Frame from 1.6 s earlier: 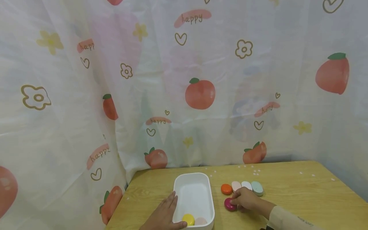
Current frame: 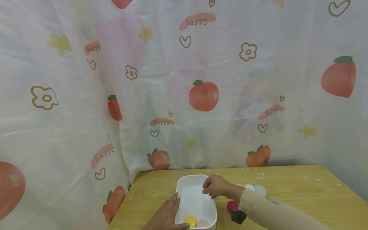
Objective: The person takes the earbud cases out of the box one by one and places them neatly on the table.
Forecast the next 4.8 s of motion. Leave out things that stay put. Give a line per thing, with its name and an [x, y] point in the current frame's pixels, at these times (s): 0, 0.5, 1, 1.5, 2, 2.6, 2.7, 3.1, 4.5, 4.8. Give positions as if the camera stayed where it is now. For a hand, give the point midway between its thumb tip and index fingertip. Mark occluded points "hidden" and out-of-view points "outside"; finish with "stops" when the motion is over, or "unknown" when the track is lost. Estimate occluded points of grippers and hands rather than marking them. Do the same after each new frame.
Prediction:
right hand: [210, 190] [203, 195] [199, 202] [196, 208] [195, 215] [195, 219] [195, 219] [195, 220] [196, 213] [198, 211]

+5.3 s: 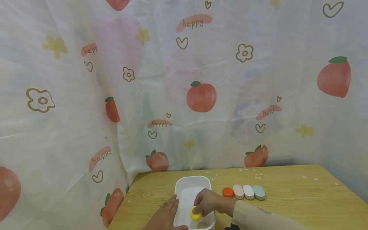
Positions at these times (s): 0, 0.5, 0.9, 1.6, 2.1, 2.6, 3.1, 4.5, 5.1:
yellow round earbud case: [195, 213] [201, 208] [209, 205] [222, 202] [231, 202] [237, 203] [242, 205] [245, 208] [245, 208]
right hand: [201, 209] [206, 203] [214, 200] [227, 198] [235, 198] [242, 199] [246, 200] [249, 203] [249, 204]

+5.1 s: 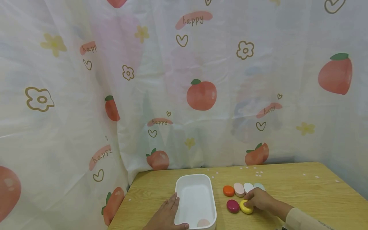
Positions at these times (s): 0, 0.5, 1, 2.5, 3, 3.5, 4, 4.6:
pale pink round earbud case: [203, 224] [203, 224] [203, 224] [203, 224] [203, 224] [203, 224] [199, 223] [194, 222]
right hand: [250, 201] [251, 201] [248, 194] [206, 200] [203, 206] [199, 216] [201, 222] [200, 223]

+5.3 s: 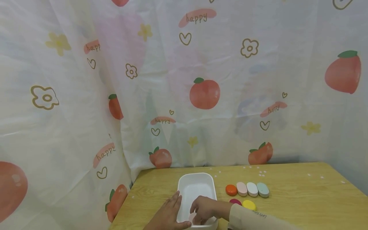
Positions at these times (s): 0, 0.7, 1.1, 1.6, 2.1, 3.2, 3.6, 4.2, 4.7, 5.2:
pale pink round earbud case: [194, 218] [202, 211] [205, 209] [211, 205] [221, 204] [243, 200] [250, 201] [258, 203] [262, 206] [262, 207]
right hand: [200, 217] [208, 208] [210, 206] [217, 203] [227, 202] [248, 197] [255, 198] [262, 199] [267, 202] [267, 202]

